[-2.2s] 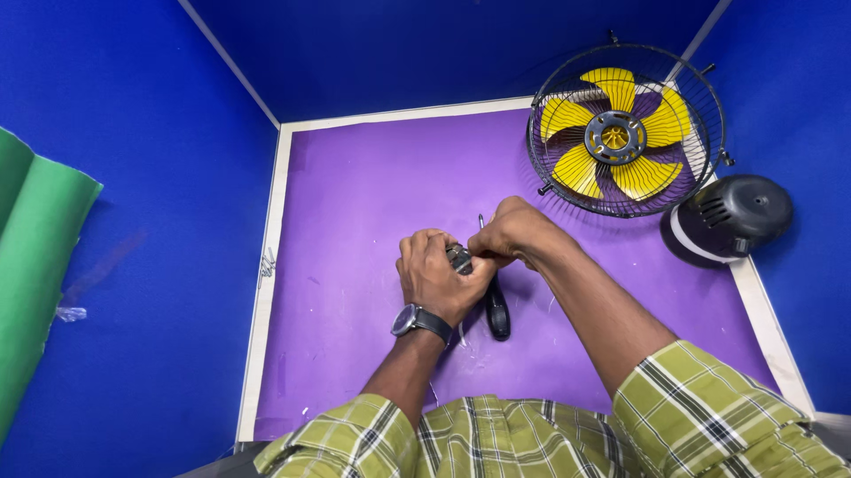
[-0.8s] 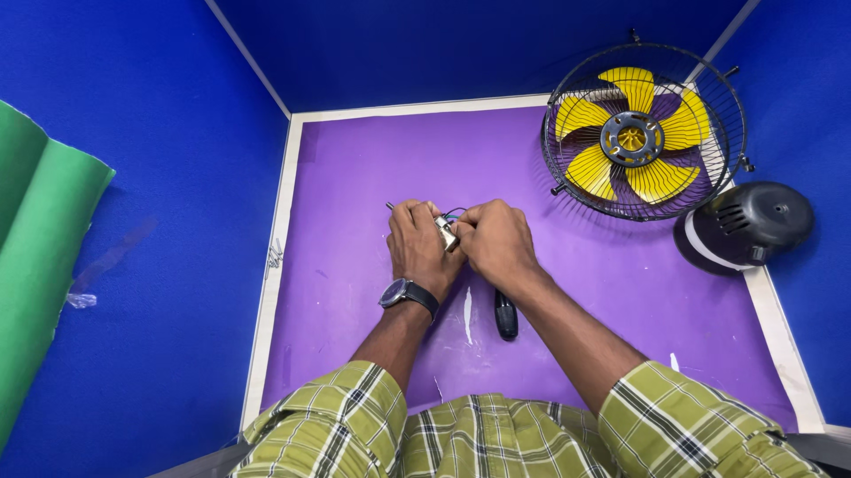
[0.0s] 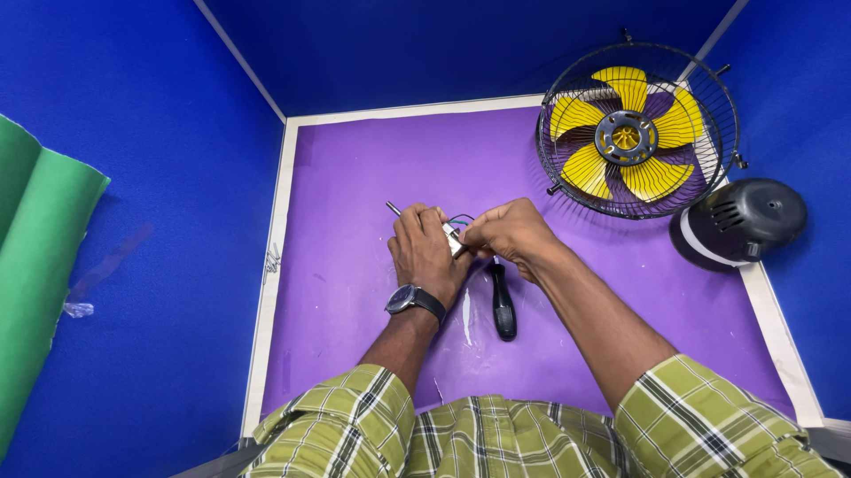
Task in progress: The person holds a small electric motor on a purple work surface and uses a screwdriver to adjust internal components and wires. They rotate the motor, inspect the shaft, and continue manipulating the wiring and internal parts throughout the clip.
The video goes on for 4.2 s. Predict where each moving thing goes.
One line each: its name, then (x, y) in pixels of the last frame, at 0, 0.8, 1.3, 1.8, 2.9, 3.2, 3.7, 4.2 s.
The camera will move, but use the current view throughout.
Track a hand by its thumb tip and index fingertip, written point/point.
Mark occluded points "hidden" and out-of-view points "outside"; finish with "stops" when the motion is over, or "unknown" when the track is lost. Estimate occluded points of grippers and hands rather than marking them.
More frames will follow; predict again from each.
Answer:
right hand: (465, 237)/(465, 239) (460, 240)/(470, 243) (464, 234)/(467, 237) (469, 244)/(483, 248) (467, 243)/(474, 242) (465, 241)/(470, 240) (477, 245)/(485, 242) (466, 239)/(471, 240)

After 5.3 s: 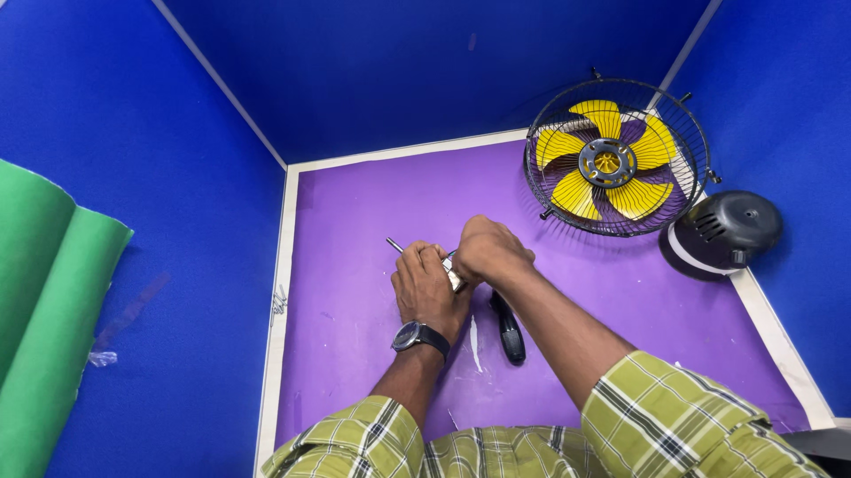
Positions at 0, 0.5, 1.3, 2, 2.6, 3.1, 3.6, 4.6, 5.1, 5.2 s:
right hand: (468, 274)/(474, 259) (461, 269)/(478, 272) (455, 262)/(469, 262) (453, 265)/(461, 260) (454, 263)/(447, 255) (458, 268)/(458, 270) (455, 269)/(452, 269) (461, 268)/(463, 270) (449, 264)/(459, 275) (455, 264)/(464, 275)

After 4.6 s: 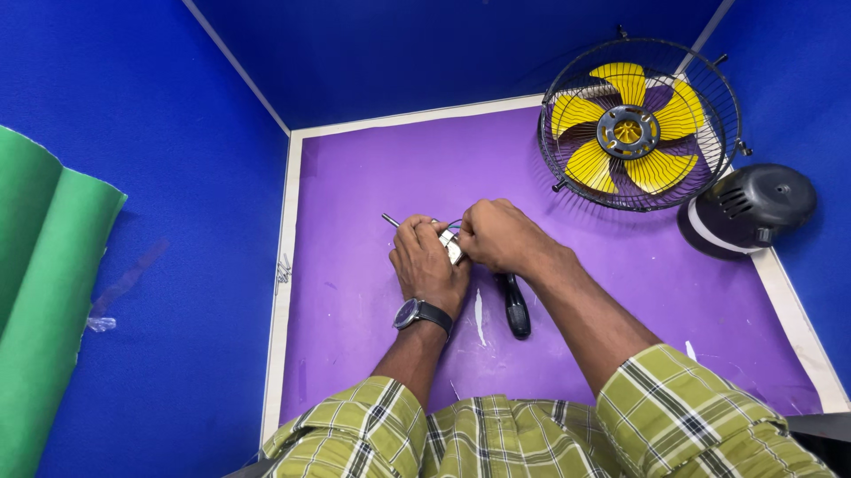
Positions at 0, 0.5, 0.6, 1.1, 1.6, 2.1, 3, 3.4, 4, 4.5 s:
left hand: (466, 258)/(438, 225) (467, 255)/(435, 225) (463, 252)/(436, 224) (473, 251)/(434, 221) (463, 247)/(432, 223) (457, 235)/(423, 220) (463, 249)/(424, 224) (452, 238)/(423, 227) (447, 237)/(415, 227) (452, 230)/(416, 233)
right hand: (467, 240)/(469, 242) (455, 236)/(465, 247) (461, 236)/(470, 247) (457, 233)/(463, 241) (460, 232)/(474, 245) (449, 218)/(456, 238) (455, 227)/(461, 234) (457, 226)/(463, 237) (453, 233)/(459, 242) (446, 229)/(463, 226)

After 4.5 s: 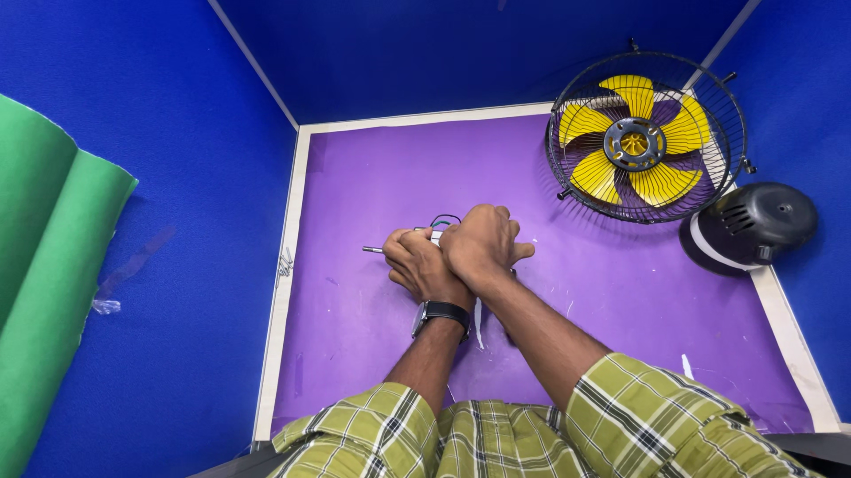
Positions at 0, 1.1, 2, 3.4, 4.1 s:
left hand: (458, 230)/(422, 231) (468, 255)/(427, 230) (463, 251)/(424, 230) (466, 247)/(426, 232) (462, 252)/(424, 231)

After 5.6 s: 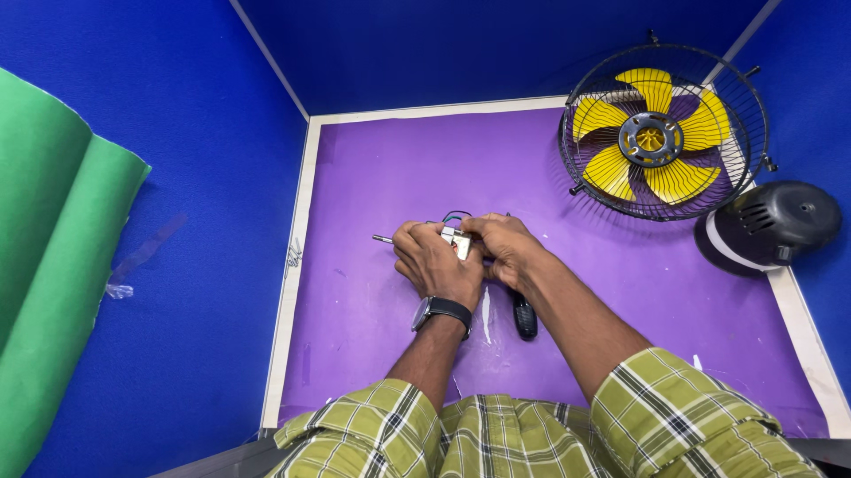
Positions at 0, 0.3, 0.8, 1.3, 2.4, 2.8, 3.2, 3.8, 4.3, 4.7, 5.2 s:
small metal electric motor with shaft and wires: (451, 240) (452, 240) (453, 243) (453, 240) (452, 242) (451, 243) (451, 242) (449, 242) (440, 242) (432, 214) (437, 202)
left hand: (475, 249)/(434, 226) (474, 250)/(436, 226) (477, 249)/(437, 227) (476, 252)/(436, 227) (478, 251)/(438, 228) (474, 251)/(435, 228) (475, 246)/(433, 227) (472, 253)/(434, 229) (465, 249)/(425, 228) (459, 220)/(418, 199) (463, 204)/(422, 184)
right hand: (461, 221)/(463, 228) (462, 223)/(463, 230) (462, 228)/(462, 233) (471, 224)/(467, 233) (464, 230)/(465, 235) (461, 229)/(465, 234) (460, 228)/(465, 233) (463, 225)/(463, 232) (450, 225)/(456, 229) (448, 196)/(454, 199) (452, 181)/(460, 185)

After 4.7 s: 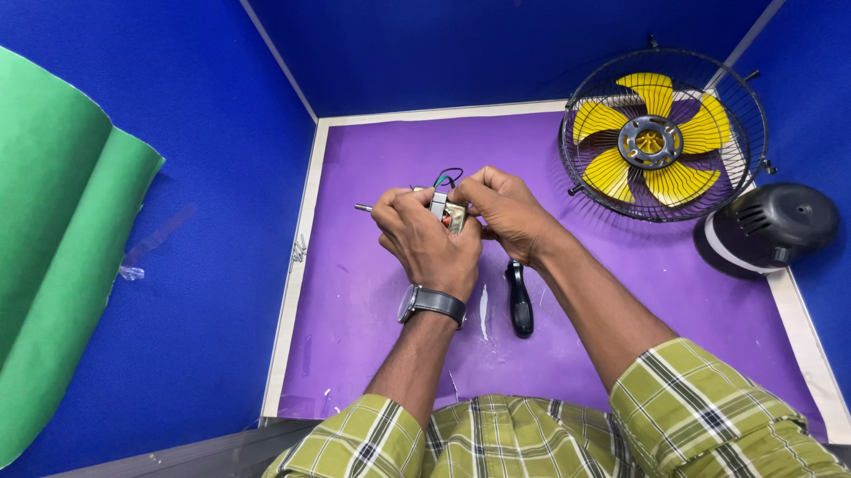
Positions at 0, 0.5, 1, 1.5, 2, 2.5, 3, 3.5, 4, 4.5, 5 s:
small metal electric motor with shaft and wires: (439, 208) (444, 197) (443, 231) (444, 248) (437, 242) (443, 240) stops
left hand: (465, 216)/(425, 193) (469, 200)/(429, 178) (468, 236)/(429, 216) (462, 253)/(432, 234) (459, 241)/(422, 228) (458, 238)/(428, 225) (464, 243)/(430, 232) (457, 235)/(429, 227) (455, 238)/(429, 222) (453, 237)/(430, 224) (458, 236)/(433, 228)
right hand: (455, 191)/(460, 195) (460, 177)/(467, 180) (459, 221)/(456, 221) (454, 231)/(460, 236) (464, 239)/(450, 227) (456, 241)/(453, 230) (462, 244)/(458, 230) (460, 244)/(454, 237) (458, 246)/(460, 226) (459, 244)/(452, 226) (461, 244)/(454, 235)

